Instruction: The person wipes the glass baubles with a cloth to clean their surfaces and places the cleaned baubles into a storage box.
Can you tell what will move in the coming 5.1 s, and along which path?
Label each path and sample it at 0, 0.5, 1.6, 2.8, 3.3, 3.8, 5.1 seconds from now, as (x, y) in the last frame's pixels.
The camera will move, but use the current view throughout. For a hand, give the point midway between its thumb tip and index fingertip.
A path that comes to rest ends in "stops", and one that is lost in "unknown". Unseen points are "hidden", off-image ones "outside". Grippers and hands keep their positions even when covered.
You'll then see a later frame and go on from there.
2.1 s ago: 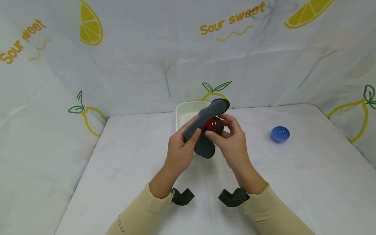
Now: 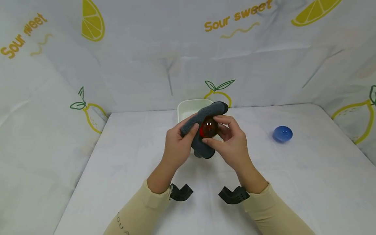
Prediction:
dark gray cleaning cloth: (197, 123) (202, 124) (205, 124) (150, 116) (155, 129) (154, 133) (154, 133)
red glass bauble: (209, 129) (212, 127) (213, 127) (210, 128) (205, 129) (201, 132) (209, 124)
left hand: (204, 120) (208, 122) (210, 124) (150, 105) (174, 140) (179, 147) (179, 147)
right hand: (214, 129) (217, 126) (216, 127) (212, 125) (206, 127) (204, 131) (266, 115)

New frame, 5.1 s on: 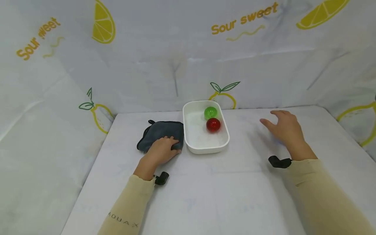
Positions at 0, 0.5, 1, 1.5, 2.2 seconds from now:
dark gray cleaning cloth: (160, 133) (160, 133) (160, 133) (161, 131) (153, 123)
blue glass bauble: hidden (288, 136) (290, 138) (287, 137) (255, 120)
left hand: (184, 147) (184, 147) (183, 147) (179, 145) (149, 118)
right hand: (271, 116) (293, 130) (298, 138) (293, 140) (261, 122)

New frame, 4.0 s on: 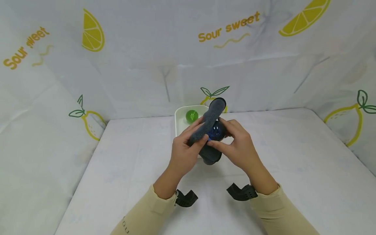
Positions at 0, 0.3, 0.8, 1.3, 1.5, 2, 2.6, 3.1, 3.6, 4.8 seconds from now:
dark gray cleaning cloth: (205, 128) (204, 127) (205, 128) (208, 129) (208, 129) (205, 130) (204, 129) (207, 130) (213, 132) (204, 131)
right hand: (218, 131) (222, 132) (224, 129) (225, 127) (225, 128) (219, 136) (224, 131) (226, 124) (228, 126) (222, 127)

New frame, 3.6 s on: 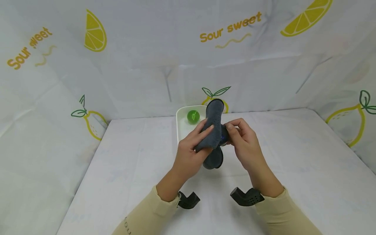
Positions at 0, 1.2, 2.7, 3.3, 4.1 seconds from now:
dark gray cleaning cloth: (214, 133) (205, 131) stops
blue glass bauble: (224, 134) (216, 133) (214, 133) (215, 129) (218, 127)
left hand: (217, 136) (212, 130) stops
right hand: (230, 126) (223, 128) (218, 135) (224, 132) (227, 129)

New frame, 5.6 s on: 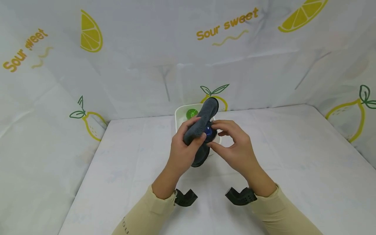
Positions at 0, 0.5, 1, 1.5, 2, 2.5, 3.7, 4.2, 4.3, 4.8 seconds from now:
right hand: (215, 136) (215, 136) (217, 131) (217, 130) (216, 133) (214, 137) (218, 129) (218, 130) (218, 131) (215, 131)

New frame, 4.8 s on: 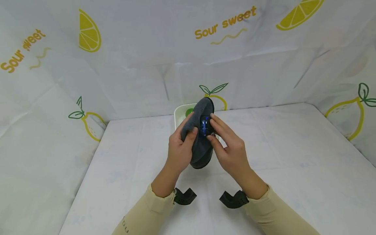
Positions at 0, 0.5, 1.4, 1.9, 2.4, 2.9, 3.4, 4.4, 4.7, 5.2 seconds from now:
blue glass bauble: (206, 126) (206, 128) (206, 133) (204, 131) (205, 131) (206, 131) (207, 132) (210, 133) (207, 133) (205, 134)
right hand: (214, 130) (213, 131) (213, 134) (210, 134) (211, 132) (211, 133) (211, 135) (213, 133) (210, 136) (208, 135)

